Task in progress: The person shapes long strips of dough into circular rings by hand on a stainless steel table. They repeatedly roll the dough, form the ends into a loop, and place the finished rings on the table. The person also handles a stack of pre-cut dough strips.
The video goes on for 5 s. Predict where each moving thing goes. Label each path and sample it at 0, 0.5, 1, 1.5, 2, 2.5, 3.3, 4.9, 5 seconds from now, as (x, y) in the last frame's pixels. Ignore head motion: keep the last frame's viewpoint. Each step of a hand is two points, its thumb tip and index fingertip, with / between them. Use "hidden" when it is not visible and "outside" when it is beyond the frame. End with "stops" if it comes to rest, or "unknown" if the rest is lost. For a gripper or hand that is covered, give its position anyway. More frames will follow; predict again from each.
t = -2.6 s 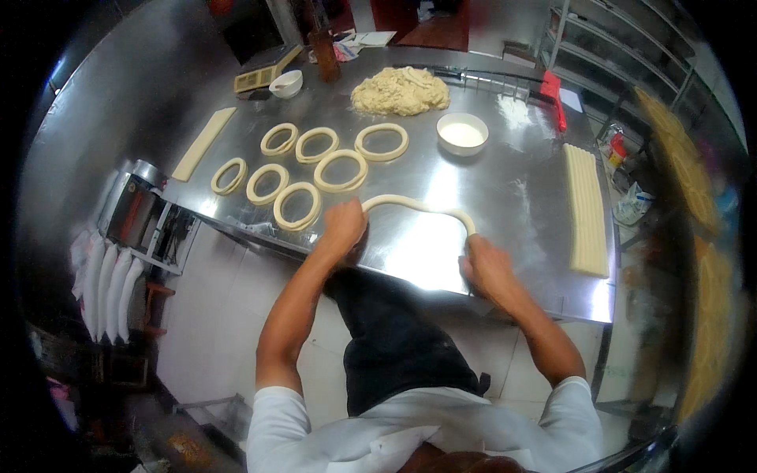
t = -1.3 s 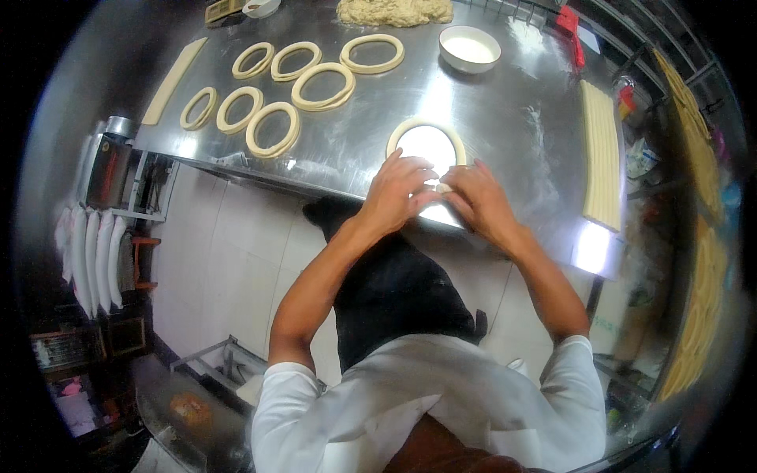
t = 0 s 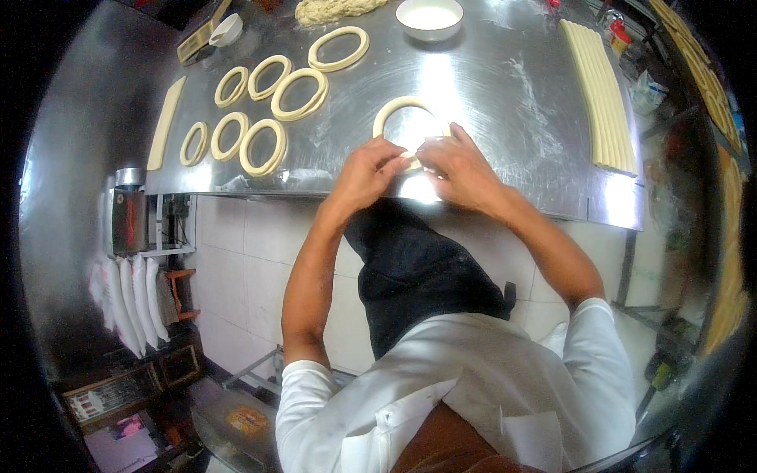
dough rope ring: (412, 132) (413, 132) (412, 131) (412, 132) (411, 131) (413, 132) (410, 132) (435, 112) (431, 113)
left hand: (405, 165)/(406, 154) (410, 168)/(410, 157) (411, 166)/(408, 158) (415, 170)/(416, 161) (416, 171)/(418, 156) (413, 175)/(408, 161) (405, 170)/(405, 159) (423, 136)/(418, 132) (414, 144)/(408, 140)
right hand: (426, 175)/(424, 160) (440, 166)/(438, 156) (431, 168)/(433, 157) (427, 171)/(429, 160) (428, 170)/(424, 156) (429, 171)/(433, 160) (424, 171)/(420, 159) (401, 49)/(411, 38) (391, 59)/(400, 46)

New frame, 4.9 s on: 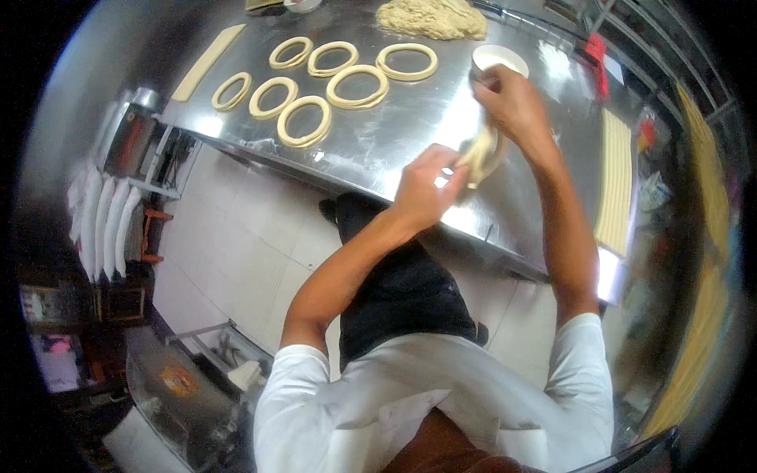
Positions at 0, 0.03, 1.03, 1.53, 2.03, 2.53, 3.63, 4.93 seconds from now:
dough rope ring: (481, 151) (477, 151) (418, 152) stops
left hand: (466, 168)/(462, 162) (455, 171)/(449, 167) (409, 181)/(410, 173) (410, 183)/(413, 174) (409, 181)/(412, 174) (403, 187)/(409, 172) (404, 182)/(408, 171) (418, 182)/(414, 168)
right hand: (473, 88)/(482, 81) (462, 93)/(470, 84) (425, 182)/(429, 177) (422, 183)/(426, 175) (420, 186)/(418, 179) (421, 187)/(417, 168) (418, 185)/(419, 175) (430, 193)/(423, 172)

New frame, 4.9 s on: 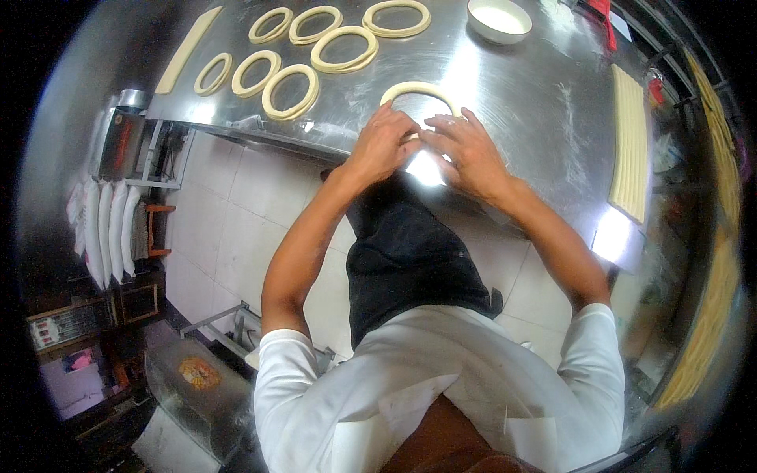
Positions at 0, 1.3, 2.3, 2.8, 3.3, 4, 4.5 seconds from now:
left hand: (420, 144)/(416, 129) (407, 144)/(409, 135) (376, 71)/(386, 77) (411, 104)/(404, 89) (408, 93)/(403, 91) (413, 94)/(408, 88) (408, 99)/(407, 90)
right hand: (434, 155)/(425, 133) (420, 143)/(424, 137) (457, 70)/(447, 79) (432, 102)/(433, 91) (433, 98)/(434, 90) stops

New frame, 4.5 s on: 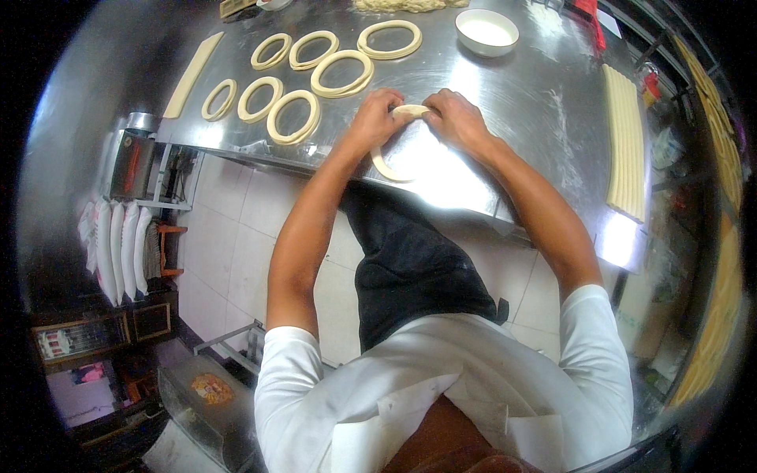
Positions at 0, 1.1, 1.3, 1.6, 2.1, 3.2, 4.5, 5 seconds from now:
dough rope ring: (412, 143) (408, 142) (402, 137) (360, 123) (354, 127) stops
left hand: (402, 119)/(401, 110) (383, 126)/(380, 113) (364, 126)/(360, 118) (335, 129)/(326, 119) (362, 163)/(354, 152) (455, 138)/(466, 136) (459, 132)/(471, 135) (459, 132)/(472, 136)
right hand: (427, 114)/(428, 108) (427, 118)/(429, 113) (412, 109)/(414, 101) (377, 92)/(370, 76) (401, 123)/(386, 115) (633, 214)/(624, 202) stops

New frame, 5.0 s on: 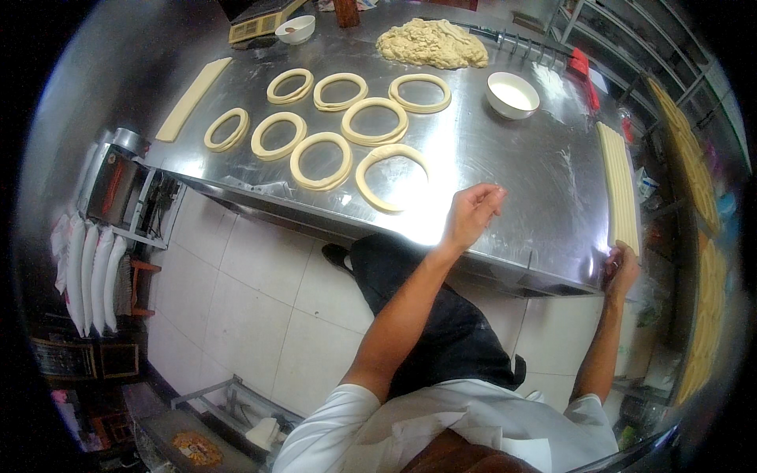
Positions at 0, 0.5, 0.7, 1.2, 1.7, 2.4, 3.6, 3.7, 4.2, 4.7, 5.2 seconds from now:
bunch of pre-cut dough strips: (621, 187) (621, 187) (621, 187) (621, 187) (621, 187) (621, 187) (621, 187) (621, 187) (621, 187) (620, 171) (615, 180)
left hand: (500, 191)/(506, 194) (501, 191)/(506, 194) (500, 191)/(506, 194) (489, 190)/(496, 192) (485, 186)/(493, 190) (474, 173)/(482, 178) (482, 211)/(488, 211) (483, 216)/(484, 216) (621, 213)/(595, 185) (633, 234)/(604, 206) (610, 145)/(592, 120)
right hand: (629, 246)/(617, 241) (629, 247)/(618, 241) (628, 246)/(618, 241) (622, 242)/(612, 239) (630, 250)/(625, 240) (614, 237)/(635, 234) (639, 275)/(645, 265) (640, 280)/(645, 271) (635, 247)/(637, 235) (627, 236)/(628, 221) (606, 154)/(612, 140)

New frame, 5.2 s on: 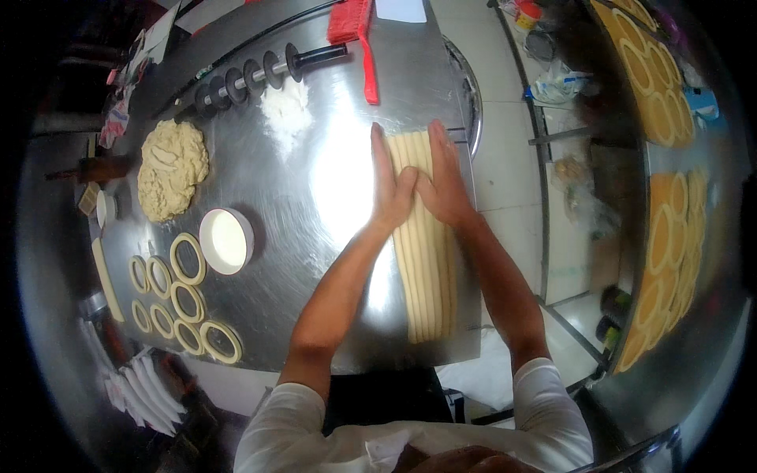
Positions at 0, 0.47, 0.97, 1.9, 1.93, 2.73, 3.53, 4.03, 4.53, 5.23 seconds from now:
bunch of pre-cut dough strips: (422, 234) (424, 233) (424, 237) (426, 239) (427, 240) (420, 237) (423, 251) (423, 242) stops
left hand: (411, 169)/(375, 127) (410, 163)/(380, 121) (424, 250)/(394, 201) (408, 156)/(379, 125) (408, 155)/(380, 123) (428, 276)/(389, 256) (454, 300)/(401, 304) (437, 297)/(401, 316) (442, 286)/(408, 309) (469, 313)/(433, 337)
right hand: (419, 170)/(437, 125) (414, 179)/(428, 132) (427, 247)/(440, 199) (415, 166)/(433, 125) (417, 165)/(434, 124) (453, 288)/(437, 247) (306, 228)/(269, 215) (269, 245)/(249, 234) (249, 226)/(249, 224) (423, 162)/(396, 136)

